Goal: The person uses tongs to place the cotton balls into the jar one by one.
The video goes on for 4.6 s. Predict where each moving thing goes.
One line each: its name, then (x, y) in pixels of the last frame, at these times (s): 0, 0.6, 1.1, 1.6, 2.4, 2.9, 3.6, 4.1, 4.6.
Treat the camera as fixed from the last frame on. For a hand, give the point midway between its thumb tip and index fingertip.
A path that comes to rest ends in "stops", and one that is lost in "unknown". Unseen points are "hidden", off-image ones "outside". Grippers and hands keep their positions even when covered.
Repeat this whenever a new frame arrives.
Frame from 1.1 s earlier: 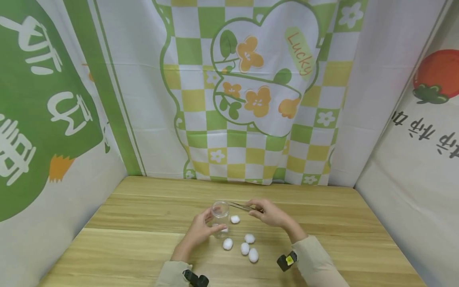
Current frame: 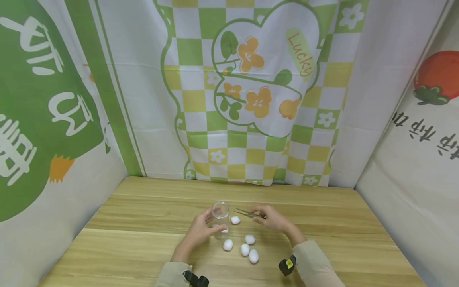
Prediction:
right hand: (244, 214) (245, 216) (244, 218) (243, 220) (243, 224) (243, 224) (244, 222) (244, 220) (245, 215)

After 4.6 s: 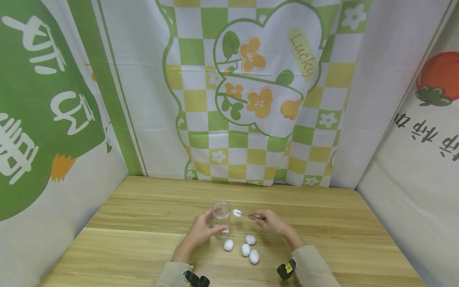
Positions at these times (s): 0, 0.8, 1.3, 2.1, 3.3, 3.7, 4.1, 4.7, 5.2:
metal tongs: (252, 216) (253, 212) (252, 207) (248, 206) (242, 210) (242, 210) (243, 210) (247, 213) (251, 216)
white cotton ball: (237, 213) (238, 208) (236, 203) (231, 203) (225, 207) (226, 222) stops
right hand: (246, 216) (247, 212) (245, 207) (241, 207) (235, 210) (235, 210) (236, 210) (240, 212) (243, 216)

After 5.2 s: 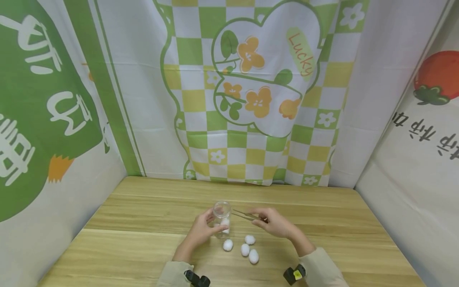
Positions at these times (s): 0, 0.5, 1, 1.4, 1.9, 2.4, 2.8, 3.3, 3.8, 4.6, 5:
metal tongs: (250, 216) (252, 222) (258, 226) (261, 231) (264, 232) (266, 237) (266, 239) (265, 241) (265, 241) (266, 239) (266, 237)
right hand: (242, 216) (245, 222) (249, 226) (253, 229) (257, 231) (259, 236) stops

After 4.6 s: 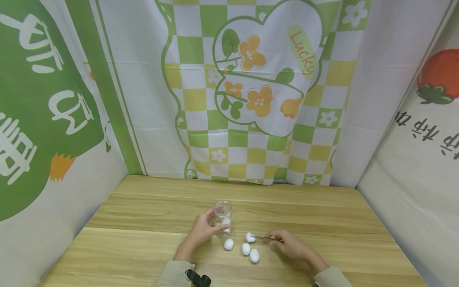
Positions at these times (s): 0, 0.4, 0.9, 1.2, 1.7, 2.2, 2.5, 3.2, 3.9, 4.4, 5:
metal tongs: (267, 238) (267, 236) (268, 233) (267, 230) (266, 226) (265, 222) (264, 218) (260, 212) (254, 207) (249, 206) (244, 208)
white cotton ball: (250, 237) (250, 236) (250, 230) (250, 227) (249, 222) (248, 218) (246, 215) (242, 208) (236, 204) (231, 202) (227, 205)
right hand: (259, 238) (260, 237) (260, 233) (260, 229) (259, 226) (258, 222) (257, 219) (254, 212) (248, 207) (242, 207) (238, 208)

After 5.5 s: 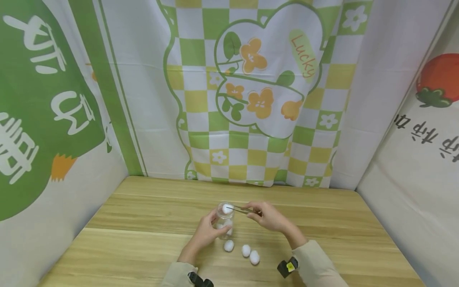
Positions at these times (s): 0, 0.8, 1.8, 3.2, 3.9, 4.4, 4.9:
metal tongs: (245, 210) (246, 213) (251, 218) (259, 234) (265, 238) (269, 245) (270, 250)
white cotton ball: (227, 209) (227, 223) stops
right hand: (237, 210) (240, 213) (243, 218) (252, 233) (257, 238) (260, 243) (262, 249)

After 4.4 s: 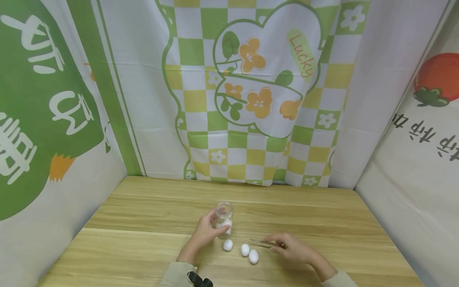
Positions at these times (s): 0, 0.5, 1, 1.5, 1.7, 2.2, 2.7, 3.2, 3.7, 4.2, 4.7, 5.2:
metal tongs: (268, 244) (269, 250) (269, 254) (269, 256) (269, 255) (270, 250) (271, 246) (271, 241) (269, 236) (268, 232) (267, 229) (265, 224)
white cotton ball: (254, 257) (254, 257) (254, 257) (254, 257) (254, 256) (255, 251) (255, 247) (255, 241) (252, 236) (251, 231) (250, 228) (248, 222)
right hand: (259, 242) (261, 248) (262, 252) (261, 254) (261, 254) (263, 250) (264, 246) (264, 241) (263, 237) (262, 233) (260, 230) (258, 224)

